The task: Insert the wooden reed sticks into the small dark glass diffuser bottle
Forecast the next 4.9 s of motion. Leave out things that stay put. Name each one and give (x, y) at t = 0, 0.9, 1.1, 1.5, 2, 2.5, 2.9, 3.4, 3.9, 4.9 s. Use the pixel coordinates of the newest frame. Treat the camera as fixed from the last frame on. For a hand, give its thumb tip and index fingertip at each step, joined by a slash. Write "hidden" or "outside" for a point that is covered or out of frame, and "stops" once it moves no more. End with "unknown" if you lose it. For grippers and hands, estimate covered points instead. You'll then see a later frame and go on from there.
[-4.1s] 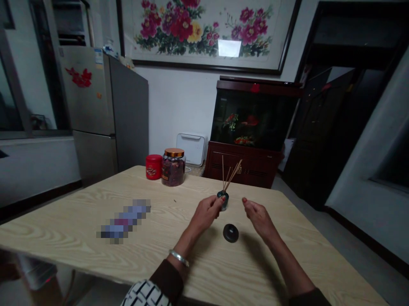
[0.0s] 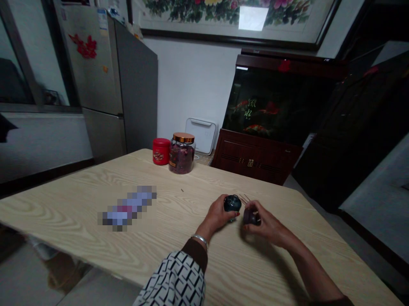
small dark glass diffuser bottle: (233, 206) (231, 205) (231, 205) (231, 205) (232, 204) (230, 204) (231, 204) (232, 205) (235, 201) (252, 208)
round black lid: (251, 218) (237, 191) (236, 191) (235, 191) (235, 191) (235, 194) (235, 193) (236, 194) (239, 189) (239, 189)
left hand: (238, 214)/(231, 198) (238, 214)/(232, 198) (237, 214)/(232, 198) (236, 214)/(232, 196) (236, 214)/(232, 198) (237, 214)/(232, 198) (236, 213)/(232, 198) (236, 215)/(230, 192) (218, 202)/(217, 187) (243, 203)/(232, 219)
right hand: (245, 225)/(243, 208) (235, 197)/(234, 182) (235, 197)/(232, 189) (228, 192)/(232, 178) (231, 192)/(233, 176) (234, 203)/(228, 181) (232, 198)/(233, 186) (233, 201)/(239, 186) (231, 205)/(235, 193) (272, 208)/(266, 230)

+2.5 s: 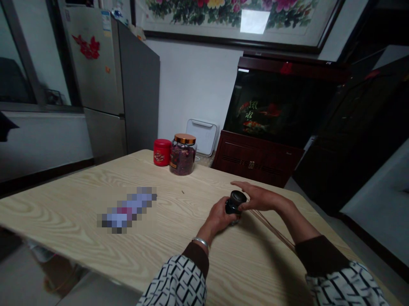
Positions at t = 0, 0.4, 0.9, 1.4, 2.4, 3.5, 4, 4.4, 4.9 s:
small dark glass diffuser bottle: (232, 207) (233, 207) (234, 209) (237, 204) (257, 214) (257, 214) (237, 200) stops
left hand: (239, 218)/(234, 201) (238, 217)/(234, 202) (239, 219)/(232, 195) (219, 206)/(219, 190) (247, 207)/(235, 224) (244, 185)/(244, 212) (246, 208)/(234, 192) (242, 207)/(236, 195) (242, 209)/(237, 196)
right hand: (237, 207)/(230, 184) (234, 201)/(235, 190) (235, 205)/(241, 189) (233, 208)/(237, 196) (277, 213)/(270, 236) (322, 204)/(304, 235) (238, 190)/(246, 188) (237, 197)/(232, 182) (235, 199)/(234, 182)

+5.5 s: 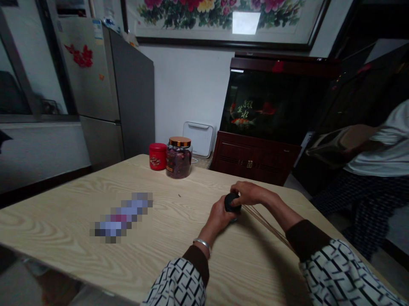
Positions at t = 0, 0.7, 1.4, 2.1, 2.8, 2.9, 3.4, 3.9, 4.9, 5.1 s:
round black lid: (233, 198) (257, 233) (258, 238) stops
wooden reed stick: hidden hidden (267, 219) (284, 183) (257, 174) (254, 175) (246, 177) stops
wooden reed stick: hidden hidden hidden hidden hidden hidden hidden (264, 221) (261, 176) (251, 180)
right hand: (234, 204)/(233, 197) (268, 241)/(257, 229) (274, 227)/(274, 229) (277, 191)/(276, 193) (247, 187)/(248, 190) (243, 190)/(244, 192) (266, 213)/(266, 215) (267, 219)/(266, 222) (257, 181)/(260, 179) (247, 187)/(249, 186)

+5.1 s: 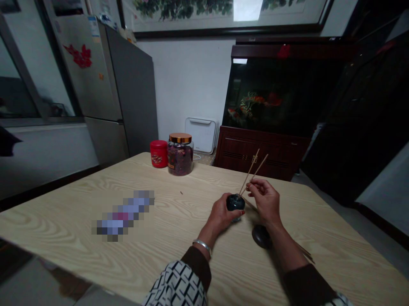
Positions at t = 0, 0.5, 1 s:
wooden reed stick: hidden (267, 217) (279, 205)
right hand: (250, 183)/(252, 182) (269, 217)/(269, 219) (280, 201)/(279, 203)

